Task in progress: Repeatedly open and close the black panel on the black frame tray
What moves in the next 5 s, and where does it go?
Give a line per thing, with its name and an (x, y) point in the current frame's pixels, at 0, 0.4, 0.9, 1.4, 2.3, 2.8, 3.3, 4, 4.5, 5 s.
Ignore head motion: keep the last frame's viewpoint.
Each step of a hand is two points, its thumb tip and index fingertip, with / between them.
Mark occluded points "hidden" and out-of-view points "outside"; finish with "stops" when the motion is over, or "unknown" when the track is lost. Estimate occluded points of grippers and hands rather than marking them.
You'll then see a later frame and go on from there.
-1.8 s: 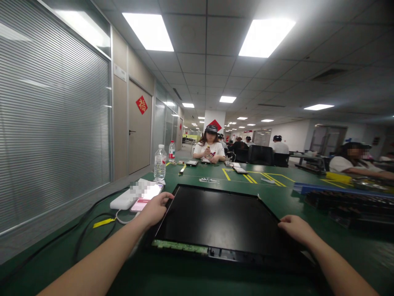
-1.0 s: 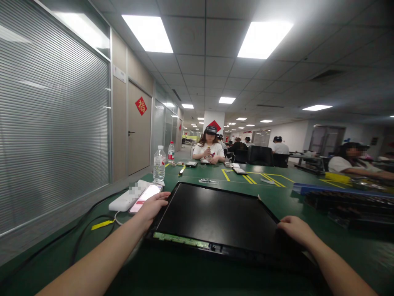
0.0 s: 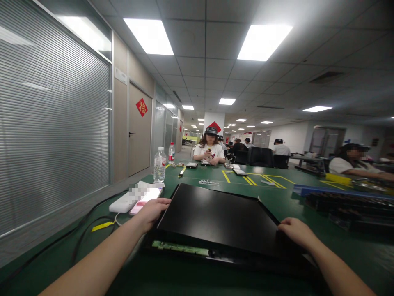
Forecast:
black flat panel: (222, 217) (222, 218) (222, 216) (223, 213) (223, 200) (234, 202) (266, 195) (307, 207) (309, 210) (306, 211)
left hand: (174, 208)/(176, 201) (175, 205)/(175, 203) (177, 202)/(175, 200) (179, 203)/(178, 198) (172, 193)/(171, 183) (172, 193)/(175, 191) (171, 195)/(171, 195) (174, 200)/(174, 200) (175, 203)/(175, 206) (163, 218)/(178, 209)
right hand: (281, 227)/(279, 229) (281, 226)/(280, 229) (281, 227)/(280, 229) (280, 226)/(279, 227) (281, 205)/(275, 198) (292, 208)/(288, 201) (303, 206)/(308, 202) (318, 208)/(335, 214) (316, 214)/(332, 219) (314, 221)/(328, 223)

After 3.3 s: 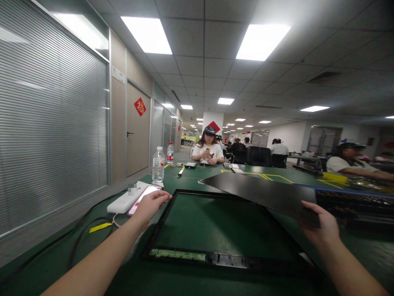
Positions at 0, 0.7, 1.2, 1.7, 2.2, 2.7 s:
black flat panel: (265, 194) (304, 206) (306, 209) (303, 210) stops
left hand: (169, 195)/(170, 195) (172, 200)/(172, 200) (173, 203)/(174, 206) (162, 218)/(176, 209) stops
right hand: (301, 204)/(306, 201) (315, 207)/(332, 213) (313, 213)/(329, 218) (311, 219)/(325, 222) (308, 221)/(320, 221) (307, 221)/(320, 220)

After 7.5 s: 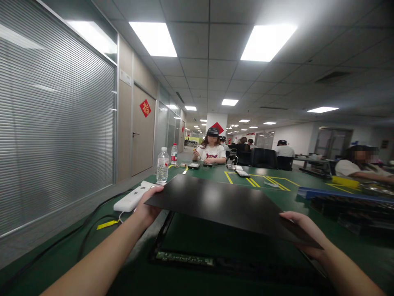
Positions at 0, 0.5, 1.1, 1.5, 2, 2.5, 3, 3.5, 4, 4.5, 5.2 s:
black flat panel: (219, 203) (217, 200) (225, 197) (228, 207) (229, 215) stops
left hand: (164, 189)/(166, 187) (165, 188)/(170, 182) (174, 191)/(178, 179) (181, 207)/(182, 191) (182, 218)/(182, 201) stops
right hand: (278, 216)/(275, 216) (276, 221)/(262, 211) (280, 215)/(274, 201) (281, 218)/(275, 205) (281, 222)/(274, 210) (280, 223)/(274, 211) (279, 218)/(274, 218) stops

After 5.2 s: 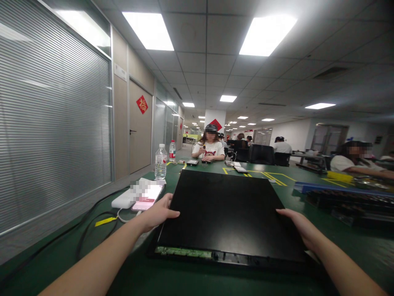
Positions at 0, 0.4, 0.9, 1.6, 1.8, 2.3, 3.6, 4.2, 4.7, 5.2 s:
black flat panel: (227, 211) (226, 212) (226, 211) (219, 208) (218, 208) (218, 209) (220, 214) stops
left hand: (181, 214)/(181, 200) (181, 214)/(180, 200) (181, 214)/(180, 199) (178, 199)/(178, 192) (176, 200)/(176, 194) (175, 200)/(174, 195) (181, 209)/(181, 205) (178, 211)/(183, 202) (178, 213)/(179, 201) (177, 213)/(178, 203)
right hand: (276, 209)/(273, 211) (275, 210)/(273, 210) (277, 209)/(271, 210) (279, 209)/(275, 209) (281, 208)/(277, 203) (280, 206)/(277, 205) (280, 207)/(278, 209) (278, 209)/(279, 212) stops

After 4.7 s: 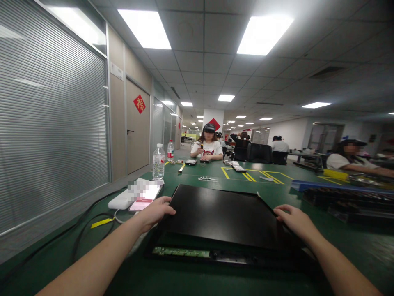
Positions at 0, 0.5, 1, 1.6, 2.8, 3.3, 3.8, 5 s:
left hand: (175, 213)/(176, 201) (175, 213)/(175, 203) (174, 214)/(175, 203) (177, 206)/(176, 200) (175, 216)/(176, 212) (174, 216)/(174, 213) (174, 215)/(173, 215) (175, 216)/(176, 202)

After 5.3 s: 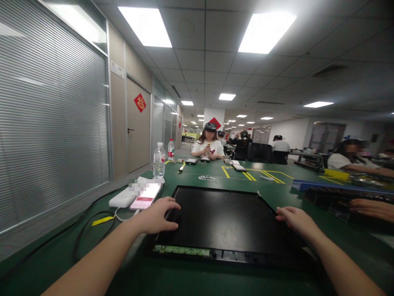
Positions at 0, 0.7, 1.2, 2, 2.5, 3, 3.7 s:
left hand: (176, 227)/(181, 209) (172, 245)/(189, 220) (173, 244)/(190, 221) (172, 238)/(188, 218) (172, 206)/(178, 199) (172, 204)/(177, 193) (177, 189)/(176, 179)
right hand: (277, 208)/(277, 213) (278, 208)/(278, 215) (278, 209)/(277, 214) (279, 208)/(277, 214) (279, 206)/(277, 212) (285, 203)/(281, 207) (284, 203)/(280, 203)

